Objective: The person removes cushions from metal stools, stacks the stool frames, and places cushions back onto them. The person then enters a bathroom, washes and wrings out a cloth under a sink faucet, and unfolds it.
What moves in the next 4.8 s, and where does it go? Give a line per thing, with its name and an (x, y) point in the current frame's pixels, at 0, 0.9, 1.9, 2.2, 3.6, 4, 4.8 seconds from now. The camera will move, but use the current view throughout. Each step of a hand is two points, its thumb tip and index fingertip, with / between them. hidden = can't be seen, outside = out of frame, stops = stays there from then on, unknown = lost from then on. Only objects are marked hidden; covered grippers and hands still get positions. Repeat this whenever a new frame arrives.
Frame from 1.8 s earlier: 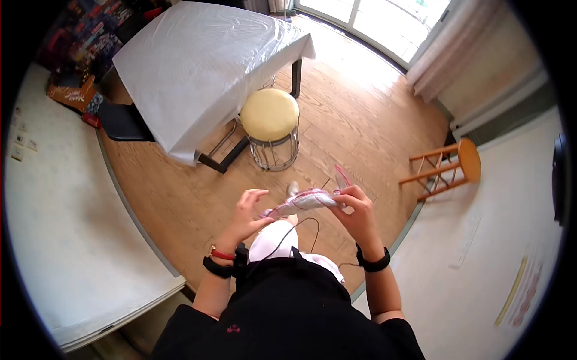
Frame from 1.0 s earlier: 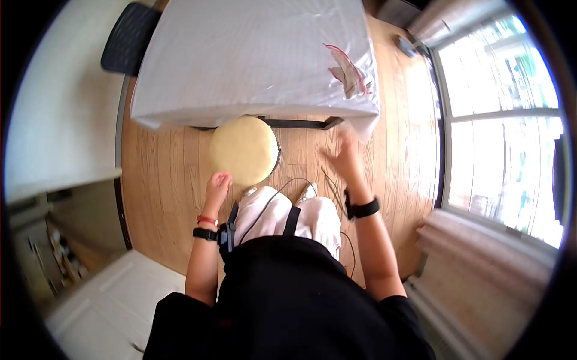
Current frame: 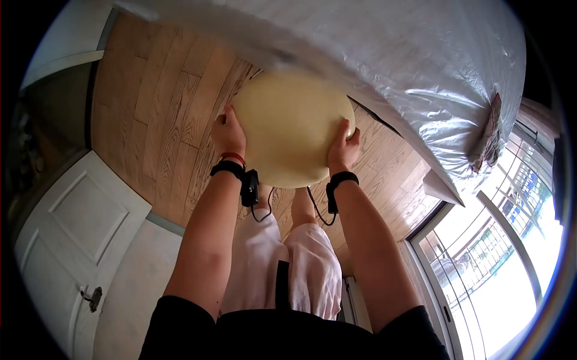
smooth yellow cushioned metal stool: (292, 128) (290, 131) (349, 336) (390, 317) (386, 206) stops
cross-stitched yellow cushioned metal stool: hidden hidden (305, 146) (305, 146) (294, 133) (286, 142) (299, 288)
left hand: (230, 99)/(237, 112) (225, 106)/(227, 112) outside (392, 350)/(391, 332) (224, 94)/(220, 94) (252, 90)/(239, 96) (242, 344)/(248, 293)
right hand: (344, 116)/(347, 123) (348, 121)/(350, 129) (411, 329)/(411, 312) (415, 325)/(413, 319) (338, 133)/(344, 132) (327, 153)/(333, 160) (363, 313)/(364, 296)

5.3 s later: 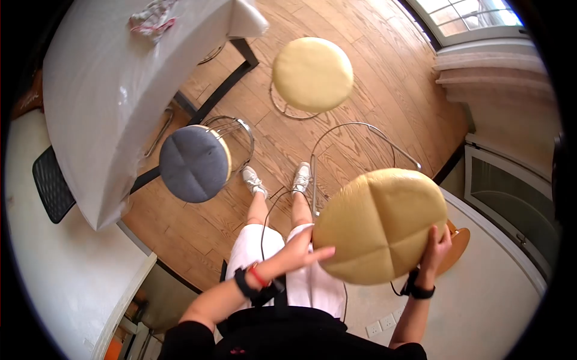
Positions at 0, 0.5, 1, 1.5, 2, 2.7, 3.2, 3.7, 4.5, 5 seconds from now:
cross-stitched yellow cushioned metal stool: (382, 229) (368, 165) (376, 163) stops
cross-stitched gray cushioned metal stool: (194, 164) (194, 164) (194, 164) (194, 164) (186, 170) (262, 307) (297, 230) (298, 223) stops
smooth gray cushioned metal stool: hidden hidden hidden hidden hidden (198, 162) (198, 162) (198, 162) (195, 164) (164, 204)
left hand: (333, 249)/(333, 223) (348, 158)/(336, 154) (318, 163)/(315, 157) (156, 188)/(159, 188) (154, 176)/(162, 176) (196, 318)/(191, 302) (274, 222)/(270, 215) (266, 215)/(261, 207) (167, 156)/(168, 158) (124, 203)/(138, 194)
right hand: (434, 225)/(435, 218) (398, 162)/(396, 165) (401, 159)/(411, 158) (212, 163)/(225, 156) (199, 162)/(215, 159) (318, 331)/(325, 313) (323, 239)/(328, 238) (321, 233)/(328, 233) (208, 169)/(226, 167) (199, 227)/(203, 214)

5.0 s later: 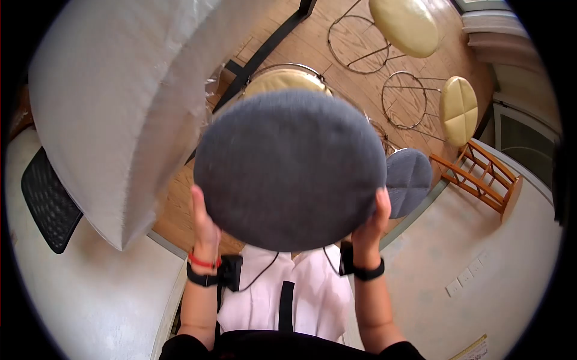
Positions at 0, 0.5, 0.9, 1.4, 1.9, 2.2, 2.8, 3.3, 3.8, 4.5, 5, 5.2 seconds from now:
smooth gray cushioned metal stool: (289, 169) (306, 306) (310, 298) (320, 243) (318, 226) (378, 287) stops
left hand: (189, 185)/(210, 166) outside/(246, 342) (296, 335)/(292, 321) (314, 257)/(306, 252) (315, 245)/(309, 237) (254, 263)/(251, 254) (217, 291)/(218, 291) (241, 288)/(242, 285) (316, 258)/(317, 255) (309, 229)/(308, 226) (320, 260)/(317, 256) (318, 268)/(317, 264)
right hand: (381, 192)/(369, 172) (373, 359)/(368, 341) (353, 338)/(346, 336) (358, 275)/(354, 271) (355, 258)/(352, 253) (336, 290)/(335, 288) (298, 334)/(295, 333) (320, 330)/(318, 329) (318, 338)/(312, 339) (321, 337)/(317, 335) (305, 333)/(300, 331) (293, 335)/(290, 334)

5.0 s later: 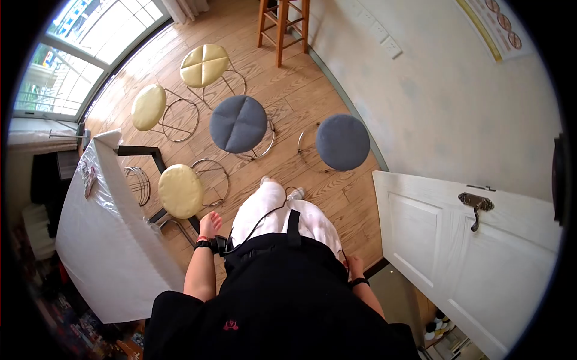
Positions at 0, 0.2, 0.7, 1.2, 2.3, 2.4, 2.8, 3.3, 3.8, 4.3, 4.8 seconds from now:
cross-stitched yellow cushioned metal stool: (204, 65) (204, 65) (204, 65) (204, 65) (204, 65) (204, 65) (204, 65) (204, 65) (203, 59) (223, 3) outside
cross-stitched gray cushioned metal stool: (238, 123) (238, 123) (238, 123) (238, 123) (276, 99) (301, 89) (337, 82) (324, 74) stops
left hand: (211, 210)/(214, 210) (217, 213)/(220, 212) (228, 205)/(230, 205) (217, 194)/(219, 194) (252, 97)/(243, 104) (281, 84)/(272, 90) (321, 71)/(313, 73) (199, 73)/(194, 71) (178, 63)/(184, 64) (205, 9)/(204, 13) outside
right hand: (349, 253)/(346, 255) (353, 264)/(349, 267) (360, 265)/(357, 268) (345, 243)/(343, 247) (294, 94)/(299, 97) (319, 88)/(324, 92) (356, 90)/(358, 92) (284, 54)/(288, 49) (216, 48)/(222, 51) outside outside

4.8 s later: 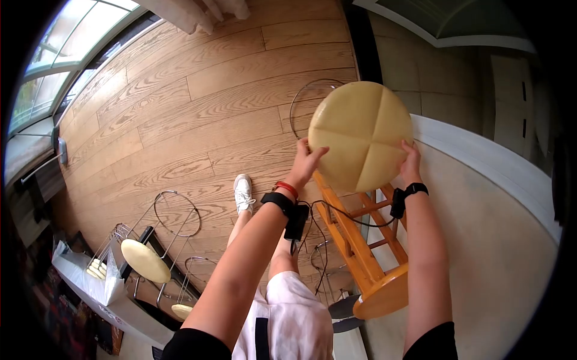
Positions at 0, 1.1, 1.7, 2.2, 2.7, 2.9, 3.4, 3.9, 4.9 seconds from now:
smooth yellow cushioned metal stool: (145, 260) (145, 260) (127, 244) (75, 150) (93, 45) (105, 38) (118, 30) stops
cross-stitched yellow cushioned metal stool: (362, 138) (368, 126) stops
left hand: (325, 143)/(314, 137) (163, 283)/(176, 277) (127, 267)/(136, 261) (69, 167)/(73, 170) (72, 65)/(82, 66) (81, 61)/(95, 61) (93, 54)/(108, 53) (121, 252)/(129, 250) (200, 316)/(204, 311)
right hand: (403, 137)/(402, 132) (189, 286)/(195, 281) (142, 250)/(146, 247) (126, 129)/(131, 134) (164, 192)/(165, 197) (170, 191)/(172, 196) (174, 181)/(178, 187) (148, 198)/(151, 201) (191, 328)/(197, 328)

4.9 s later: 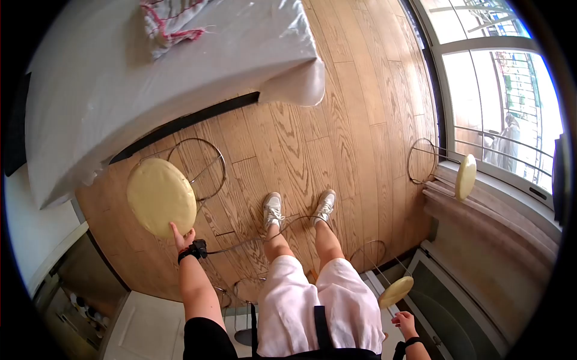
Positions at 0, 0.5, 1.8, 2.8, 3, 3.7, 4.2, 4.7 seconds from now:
dimpled yellow cushioned metal stool: (161, 198) (216, 183) (456, 109) stops
left hand: (170, 221)/(178, 220) (229, 204)/(233, 202) (459, 111)/(454, 109) (470, 105)/(470, 93) unknown
right hand: (398, 312)/(395, 314) (412, 288)/(409, 290) (432, 267)/(429, 265) (472, 171)/(475, 179) unknown

